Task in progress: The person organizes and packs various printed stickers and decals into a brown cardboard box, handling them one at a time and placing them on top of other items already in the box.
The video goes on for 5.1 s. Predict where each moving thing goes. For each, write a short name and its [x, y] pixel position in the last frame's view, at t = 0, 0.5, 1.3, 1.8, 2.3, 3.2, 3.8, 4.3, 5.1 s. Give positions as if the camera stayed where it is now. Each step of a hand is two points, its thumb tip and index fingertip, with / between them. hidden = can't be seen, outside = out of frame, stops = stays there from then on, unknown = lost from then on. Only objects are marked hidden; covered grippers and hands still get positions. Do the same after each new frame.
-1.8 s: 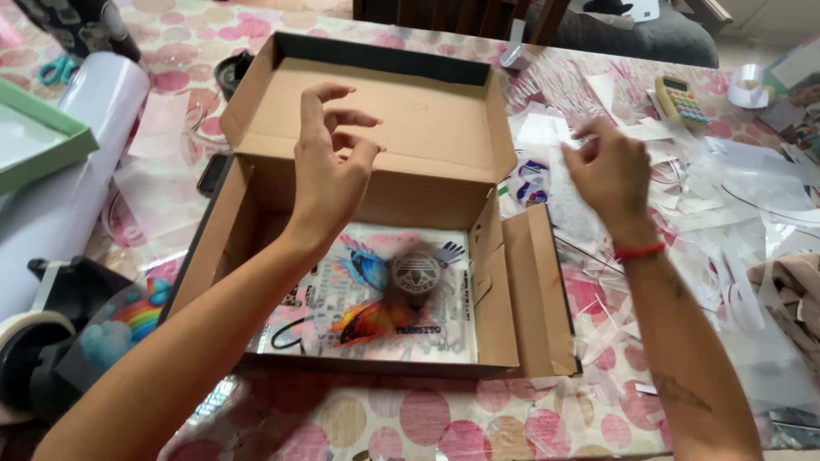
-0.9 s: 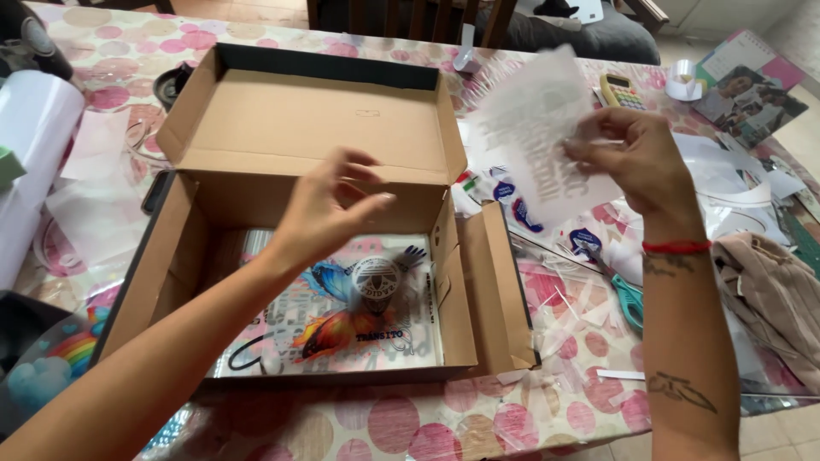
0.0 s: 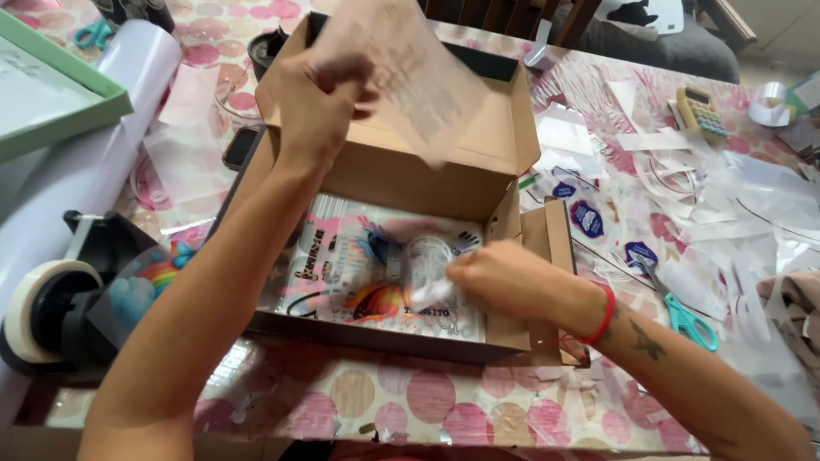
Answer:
translucent sheets with white lettering: [404, 79] [456, 141] [365, 277] [358, 287] stops
stack of blue badge decals: hidden hidden hidden hidden [632, 238] [627, 195] [483, 190] [450, 221] [462, 203]
left hand: [362, 77]/[377, 69] [421, 107]/[419, 117] [334, 41]/[339, 35] [384, 68]/[376, 56] [394, 80]/[383, 66] [498, 189]/[495, 157] [454, 184]/[440, 182] [448, 228]/[440, 212] [432, 193]/[428, 196]
right hand: [477, 279]/[473, 285] [485, 124]/[504, 109] [406, 285]/[375, 247] [567, 194]/[616, 180] [607, 223]/[626, 219] [636, 180]/[664, 156] [516, 214]/[541, 162] [475, 218]/[475, 220] [471, 217]/[472, 195]

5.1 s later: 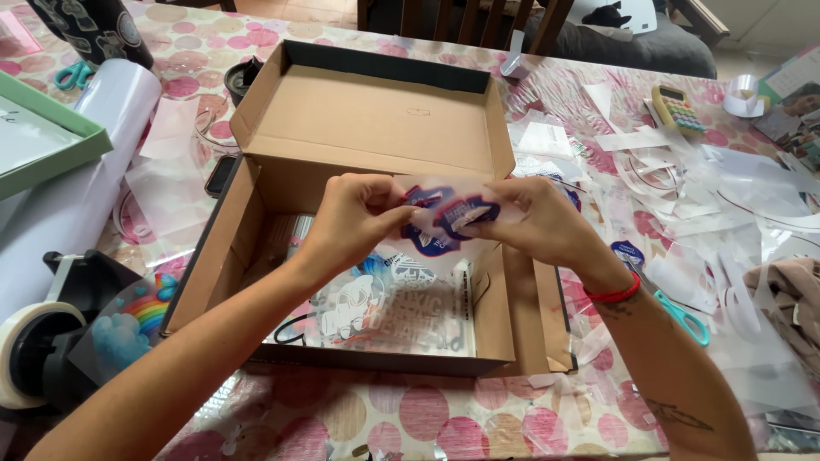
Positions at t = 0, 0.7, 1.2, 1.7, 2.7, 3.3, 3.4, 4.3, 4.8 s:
stack of blue badge decals: [446, 220] [438, 231] [404, 322] stops
pair of blue badge decals: hidden hidden hidden [557, 205] [633, 207] [480, 213] [468, 244] [404, 293] [404, 293]
left hand: [415, 212]/[411, 215] [399, 185]/[407, 208] [385, 169]/[392, 162] [403, 196]/[400, 182] [433, 212]/[425, 195] [416, 211]/[418, 217] [428, 226]/[430, 233] [401, 180]/[382, 144] [400, 184]/[380, 154]
right hand: [455, 234]/[454, 211] [441, 219]/[442, 210] [543, 180]/[531, 163] [543, 214]/[574, 170] [645, 205]/[642, 189] [547, 202]/[529, 189] [510, 242]/[494, 240] [553, 213]/[572, 163] [600, 221]/[609, 218]

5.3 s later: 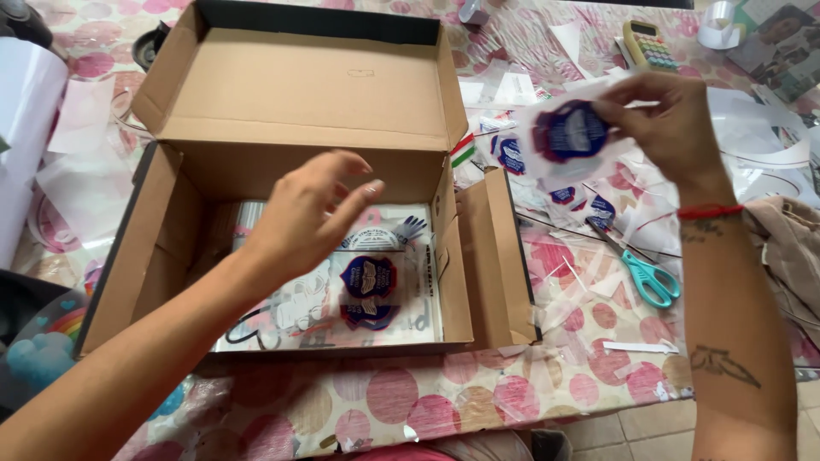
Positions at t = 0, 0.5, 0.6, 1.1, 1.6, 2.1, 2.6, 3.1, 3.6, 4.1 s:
small stack of blue badge decals: [571, 132] [461, 115] [467, 113] [406, 195] [415, 139] [453, 102] [399, 276] [393, 291] stops
single blue badge decal: hidden [382, 177] [381, 177] [362, 216] [364, 187] [358, 238] [334, 304] [332, 308] [335, 299] [335, 299]
bunch of blue badge decals: hidden hidden hidden hidden hidden hidden [553, 185] [553, 185] [572, 167] [461, 135]
left hand: [378, 187]/[369, 171] [359, 189]/[363, 191] [357, 188]/[361, 186] [371, 206]/[351, 212] [363, 187]/[357, 181] [325, 224]/[339, 228] [269, 300]/[319, 305] [290, 306]/[344, 312] [342, 230]/[367, 229] [396, 189]/[408, 168]
right hand: [594, 106]/[602, 98] [492, 88]/[498, 85] [481, 100]/[495, 91] [390, 188]/[391, 175] [423, 131]/[438, 111] [463, 84]/[472, 74] [390, 255]/[368, 241] [571, 158]/[574, 145] [556, 183]/[571, 172] [439, 172]/[441, 101]

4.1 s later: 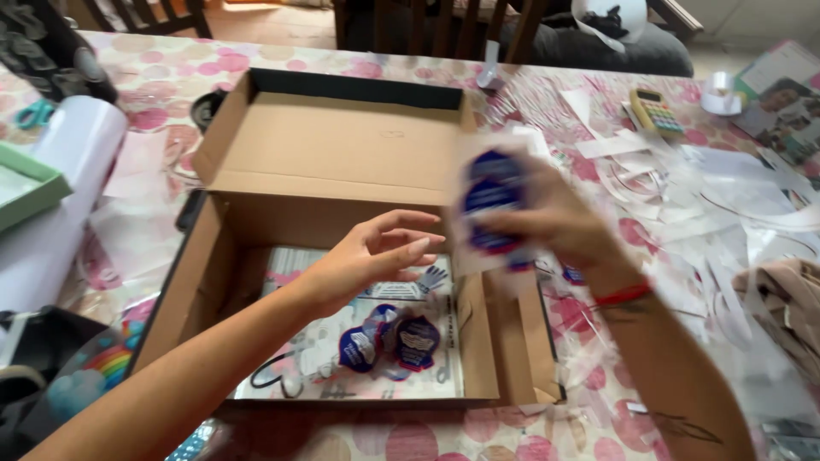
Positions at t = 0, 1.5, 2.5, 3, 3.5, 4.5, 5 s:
bunch of blue badge decals: [495, 205] [414, 203] [411, 221] [392, 281] stops
handful of blue badge decals: hidden hidden hidden [574, 262] [574, 262] [461, 228] [327, 188]
left hand: [428, 246]/[436, 225] [378, 197]/[383, 191] [386, 211]/[390, 199] [361, 210]/[364, 200] [375, 332]/[401, 300] [453, 253]/[448, 232] [312, 198]/[310, 191]
right hand: [468, 232]/[470, 167] [437, 193]/[440, 179] [423, 211]/[412, 195] [400, 269]/[397, 247] [566, 209]/[589, 198] [461, 220]/[471, 202] [426, 260]/[403, 202]

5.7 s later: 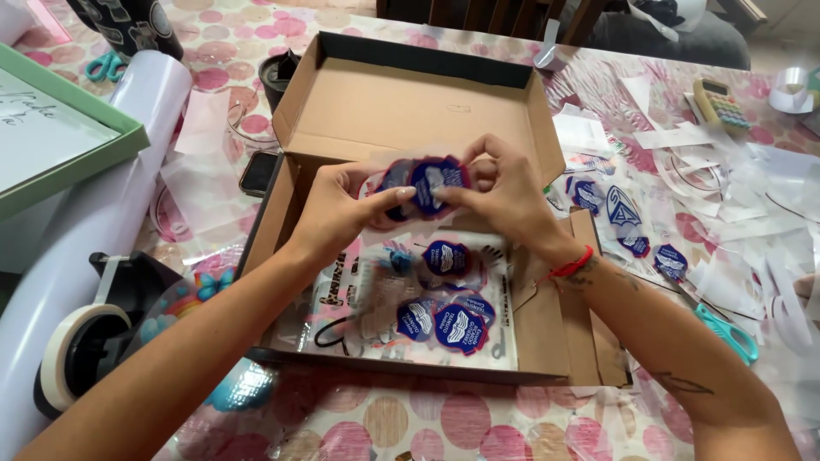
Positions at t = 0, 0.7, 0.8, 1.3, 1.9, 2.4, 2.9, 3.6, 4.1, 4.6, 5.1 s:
handful of blue badge decals: [423, 187] [355, 143] [359, 151] [402, 178] [412, 246] [424, 267] stops
few blue badge decals: hidden [419, 285] [401, 300] [394, 317] [394, 317] [394, 317] [394, 317] [394, 317] [394, 317] hidden hidden
red and white round decal: hidden hidden hidden [357, 184] [374, 206] [390, 257] [396, 257] stops
blue outline shield decal: [623, 207] [623, 207] [623, 207] [623, 207] [623, 207] [623, 207] [621, 208] [670, 162] [492, 271] [457, 323] [457, 323]
single blue badge decal: [634, 242] [634, 242] [634, 242] [634, 242] [634, 242] [634, 242] [634, 242] [616, 205] [427, 279] [406, 304] [404, 303]
left hand: [411, 200]/[404, 193] [345, 137]/[337, 126] [353, 141]/[344, 128] [376, 164]/[375, 156] [367, 203]/[363, 194] [364, 244]/[345, 229] [397, 301]/[404, 276] [447, 250]/[447, 226] [422, 276]/[428, 256] [385, 261]/[392, 256] [419, 240]/[388, 282]
right hand: [435, 198]/[456, 162] [422, 280]/[400, 267] [412, 288]/[396, 260] [409, 179]/[424, 156] [418, 234]/[407, 209] [645, 218]/[640, 196] [607, 212]/[648, 194] [661, 185]/[678, 161] [522, 260]/[502, 263] [590, 174]/[585, 174] [615, 268]/[634, 229]

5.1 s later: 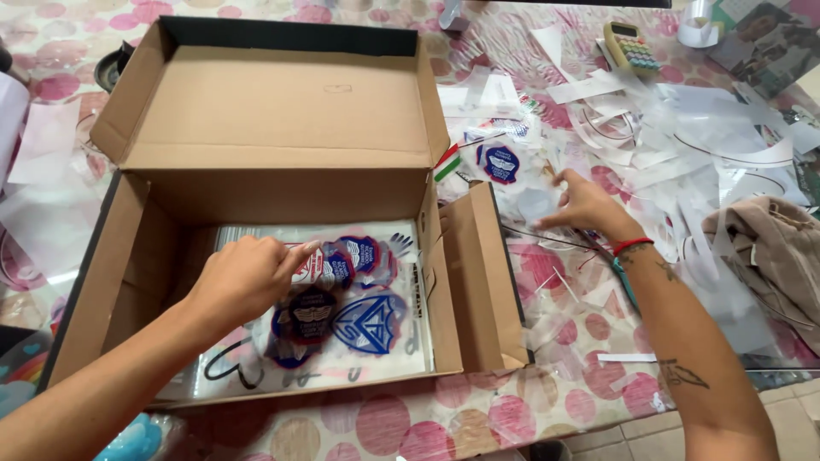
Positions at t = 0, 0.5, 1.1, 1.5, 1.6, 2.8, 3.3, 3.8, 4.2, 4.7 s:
layered blue badge decals: hidden [501, 158] [536, 131] [339, 232] [321, 235] [154, 225] [250, 246] [318, 275] [301, 308] [301, 308]
left hand: [307, 244]/[282, 295] [316, 241]/[292, 289] [333, 243]/[310, 273] [348, 231]/[350, 223] [322, 231]/[334, 214] [175, 220]/[171, 220] [228, 229]/[248, 256] [241, 289]/[230, 220] [246, 299]/[253, 262] [325, 295]/[356, 246]
right hand: [537, 232]/[554, 189] [505, 182]/[520, 167] [533, 142]/[542, 142] [381, 293]/[356, 247] [367, 344]/[333, 261] [372, 289]/[348, 267] [274, 260]/[278, 213] [332, 270]/[320, 243] [357, 264]/[335, 235] [533, 158]/[545, 141]

